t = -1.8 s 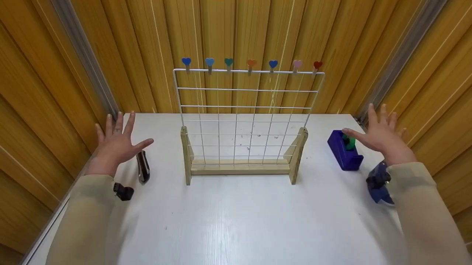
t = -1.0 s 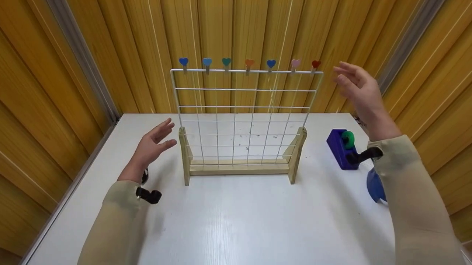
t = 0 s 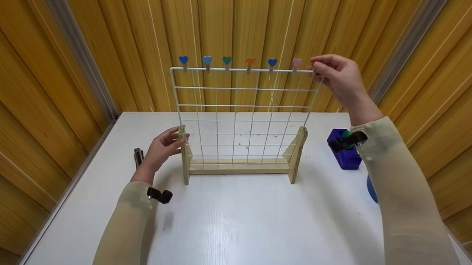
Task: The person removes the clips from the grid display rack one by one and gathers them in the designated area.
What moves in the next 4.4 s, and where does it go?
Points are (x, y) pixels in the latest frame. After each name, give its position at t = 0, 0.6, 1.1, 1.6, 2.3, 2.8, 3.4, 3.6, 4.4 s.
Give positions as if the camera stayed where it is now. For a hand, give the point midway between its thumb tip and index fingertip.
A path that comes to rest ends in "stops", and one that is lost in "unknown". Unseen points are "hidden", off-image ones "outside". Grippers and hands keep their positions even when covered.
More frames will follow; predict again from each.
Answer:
red heart clip: (314, 66) (315, 67) (315, 67) (323, 59) (302, 94) (279, 139) (246, 179) (241, 186) (238, 195)
right hand: (317, 65) (317, 64) (318, 63) (328, 56) (308, 94) (280, 140) (248, 180) (243, 188) (240, 196)

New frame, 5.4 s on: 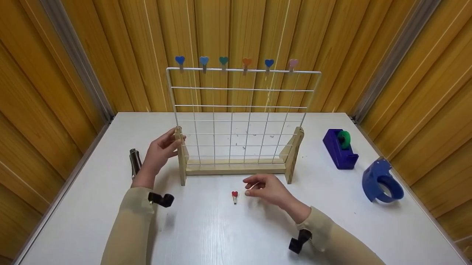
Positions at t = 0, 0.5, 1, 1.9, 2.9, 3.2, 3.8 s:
right hand: (248, 190) (268, 164) (298, 121) (299, 63) (295, 67) (299, 61) (296, 72)

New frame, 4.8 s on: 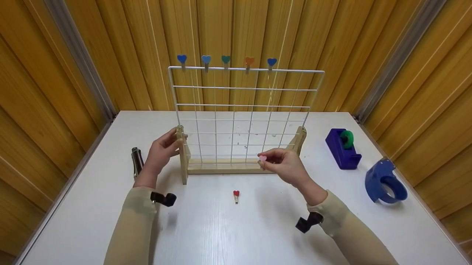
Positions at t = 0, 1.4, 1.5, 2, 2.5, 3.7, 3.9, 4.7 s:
pink heart clip: (263, 161) (251, 194) stops
right hand: (263, 163) (253, 195) (253, 195) (253, 194) (260, 186) (288, 84) (288, 65) (273, 64)

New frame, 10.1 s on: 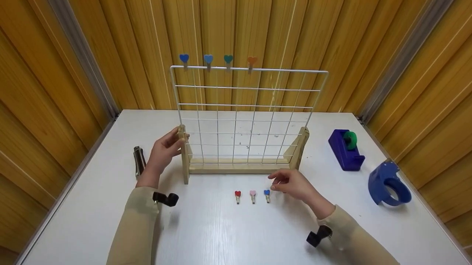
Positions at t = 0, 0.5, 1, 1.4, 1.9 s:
right hand: (274, 185) (275, 166) (276, 138) (276, 107) (270, 61)

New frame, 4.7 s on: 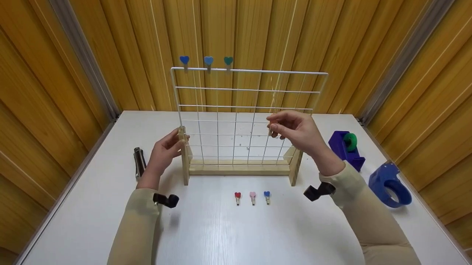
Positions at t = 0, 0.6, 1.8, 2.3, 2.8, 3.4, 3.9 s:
orange heart clip: (271, 127) (280, 157) (281, 194) stops
right hand: (274, 126) (281, 155) (283, 195) (283, 198) (284, 196) (286, 180) (277, 164)

